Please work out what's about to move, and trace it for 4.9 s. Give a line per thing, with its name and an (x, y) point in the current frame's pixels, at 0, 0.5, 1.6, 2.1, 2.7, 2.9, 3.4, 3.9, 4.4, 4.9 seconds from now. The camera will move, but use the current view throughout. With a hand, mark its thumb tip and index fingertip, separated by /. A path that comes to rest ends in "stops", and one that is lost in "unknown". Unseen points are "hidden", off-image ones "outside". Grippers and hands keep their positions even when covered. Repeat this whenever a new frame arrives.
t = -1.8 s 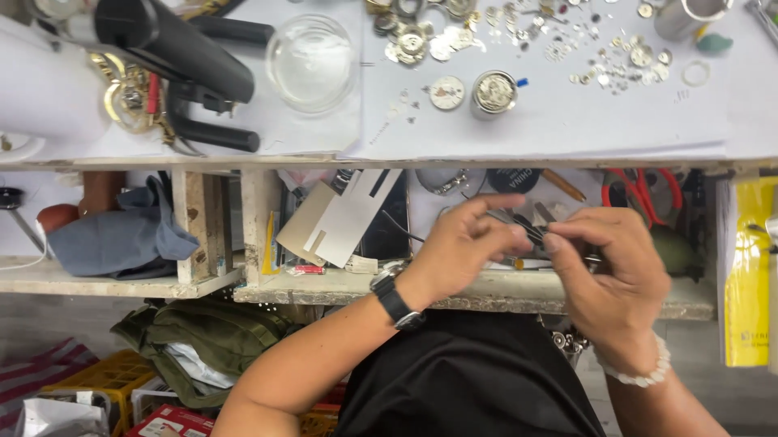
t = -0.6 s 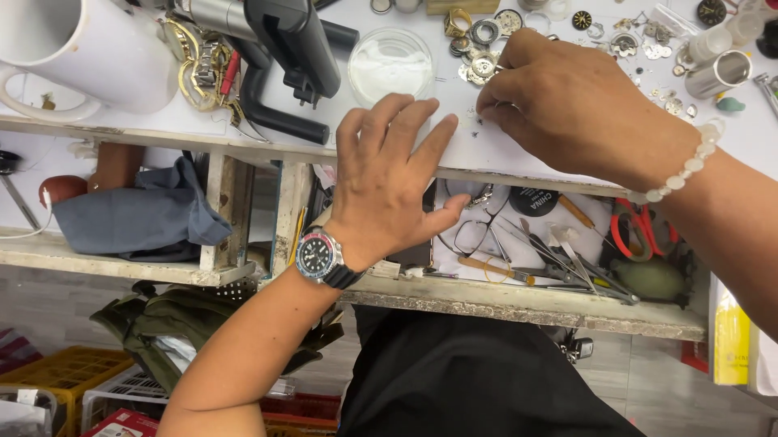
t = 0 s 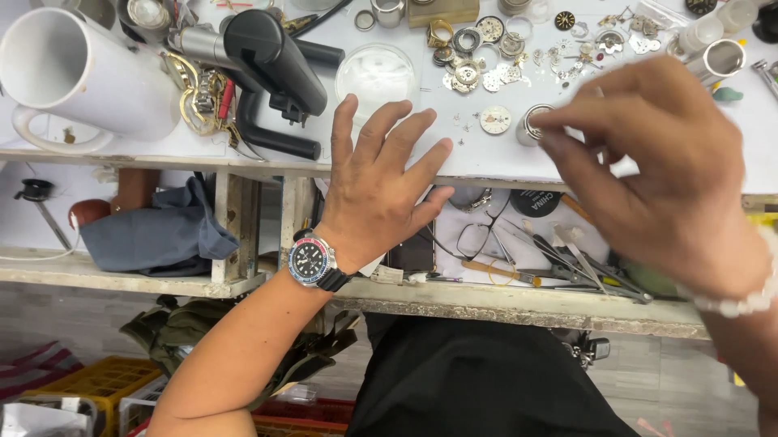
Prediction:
silver nail clipper: hidden hidden (579, 273) (607, 274) (607, 276) (607, 276) (607, 278) (605, 268) (609, 261) (602, 260)
tiny metal watch part: (496, 193) (534, 260) hidden (568, 249) (568, 273) (569, 274) (566, 265) (568, 256) (586, 262) (583, 263)
left hand: (449, 182)/(443, 149) (493, 176)/(478, 148) (525, 211)/(528, 201) (563, 248)/(562, 243) (562, 272)/(559, 269) (566, 274)/(561, 269) (560, 266)/(560, 265) (561, 259)/(562, 261) (580, 267)/(576, 266) (576, 267)/(574, 267)
right hand: (545, 129)/(545, 118) (541, 268)/(541, 255) (548, 262)/(552, 241) (570, 256)/(584, 240) (578, 275)/(578, 261) (569, 279)/(580, 262) (602, 273)/(600, 243) (619, 280)/(609, 246) (624, 265)/(611, 246) (615, 266)/(605, 243)

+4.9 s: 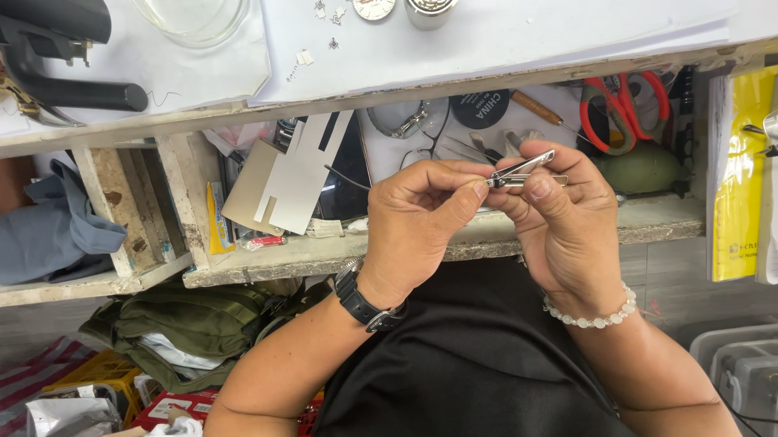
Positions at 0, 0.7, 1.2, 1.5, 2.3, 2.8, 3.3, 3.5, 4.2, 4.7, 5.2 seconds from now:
silver nail clipper: (521, 172) (521, 172) (522, 172) (522, 172) (530, 176) (535, 186) (542, 197) (541, 197) (522, 192) (536, 173) (528, 182)
left hand: (483, 190)/(478, 190) (481, 189)/(474, 190) (482, 190)/(475, 193) (484, 188)/(476, 191) (479, 183)/(475, 188) (481, 187)/(485, 189) (488, 197)/(496, 186) (484, 191)/(491, 187) (479, 193)/(480, 192) (479, 192)/(481, 189) (485, 197)/(486, 200)
right hand: (533, 179)/(528, 148) (528, 175)/(524, 150) (529, 174)/(524, 151) (532, 172)/(526, 152) (540, 170)/(544, 115) (491, 184)/(501, 179) (500, 183)/(510, 185) (493, 191)/(505, 185) (523, 193)/(514, 171) (561, 180)/(538, 146) (539, 194)/(530, 157)

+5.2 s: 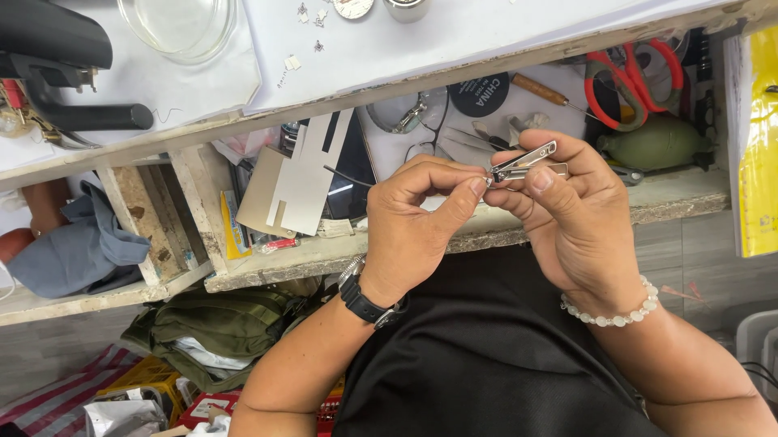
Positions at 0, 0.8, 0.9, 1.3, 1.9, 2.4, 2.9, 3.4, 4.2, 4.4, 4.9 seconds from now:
right hand: (534, 176)/(525, 140) (529, 173)/(527, 147) (528, 173)/(526, 147) (528, 172)/(526, 146) (531, 172)/(528, 146) (531, 172)/(529, 146) (536, 171)/(530, 150) (544, 157)/(529, 125) (517, 172)/(520, 116) stops

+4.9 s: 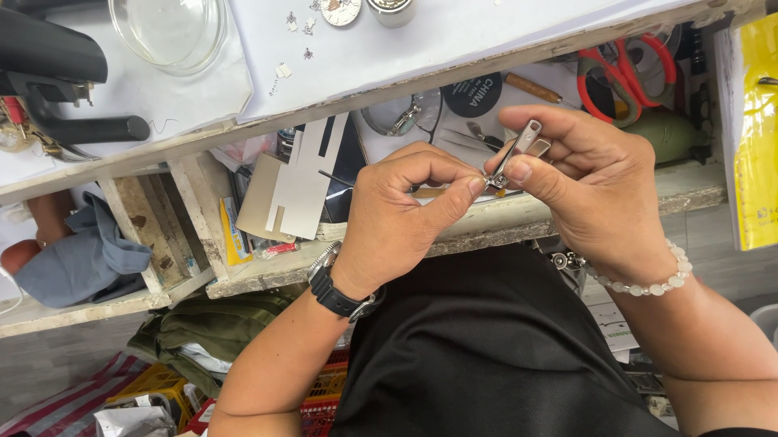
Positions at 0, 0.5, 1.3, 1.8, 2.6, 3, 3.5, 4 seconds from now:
silver nail clipper: (517, 155) (520, 157) (521, 150) (524, 151) (529, 147) (533, 147) (538, 166) (553, 166)
tiny metal watch part: (487, 181) (492, 183) (484, 162) (488, 165) (493, 161) (483, 151) (486, 154) (492, 168)
left hand: (478, 181)/(475, 191) (480, 185)/(477, 195) (476, 164)/(478, 166) (479, 168)/(482, 170) (482, 166)/(484, 166) (472, 158)/(477, 160) (478, 164)/(484, 157) (489, 177)/(491, 173)
right hand: (503, 168)/(506, 117) (512, 159)/(509, 125) (524, 161)/(523, 122) (525, 158)/(523, 124) (538, 149)/(528, 121) (537, 160)/(539, 123) (532, 181)/(560, 135) (554, 183)/(576, 130)

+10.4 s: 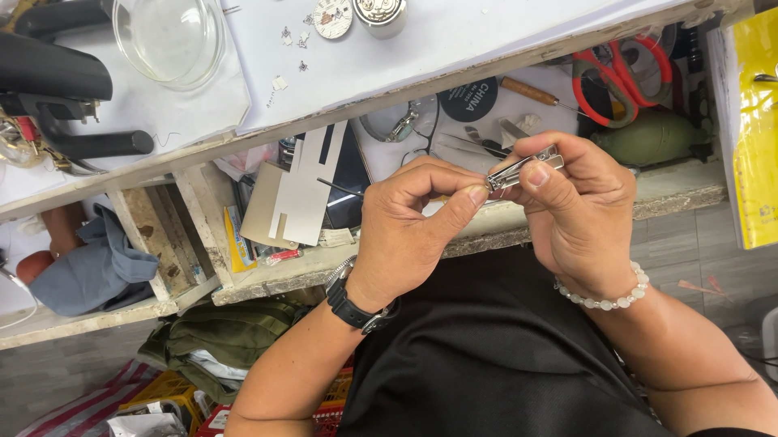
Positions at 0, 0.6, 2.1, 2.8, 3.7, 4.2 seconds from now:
silver nail clipper: (523, 169) (522, 158) (520, 159) (522, 156) (524, 148) (543, 147)
tiny metal watch part: (489, 187) (488, 181) (483, 162) (484, 160) (483, 155) (469, 155)
left hand: (481, 192)/(481, 193) (479, 187)/(479, 187) (474, 171)/(476, 166) (475, 171)/(477, 167) (474, 166)/(478, 162) (460, 165)/(463, 156)
right hand: (528, 167)/(521, 147) (530, 162)/(515, 131) (520, 169)/(525, 142) (522, 166)/(527, 139) (529, 154)/(528, 133) (526, 154)/(574, 85)

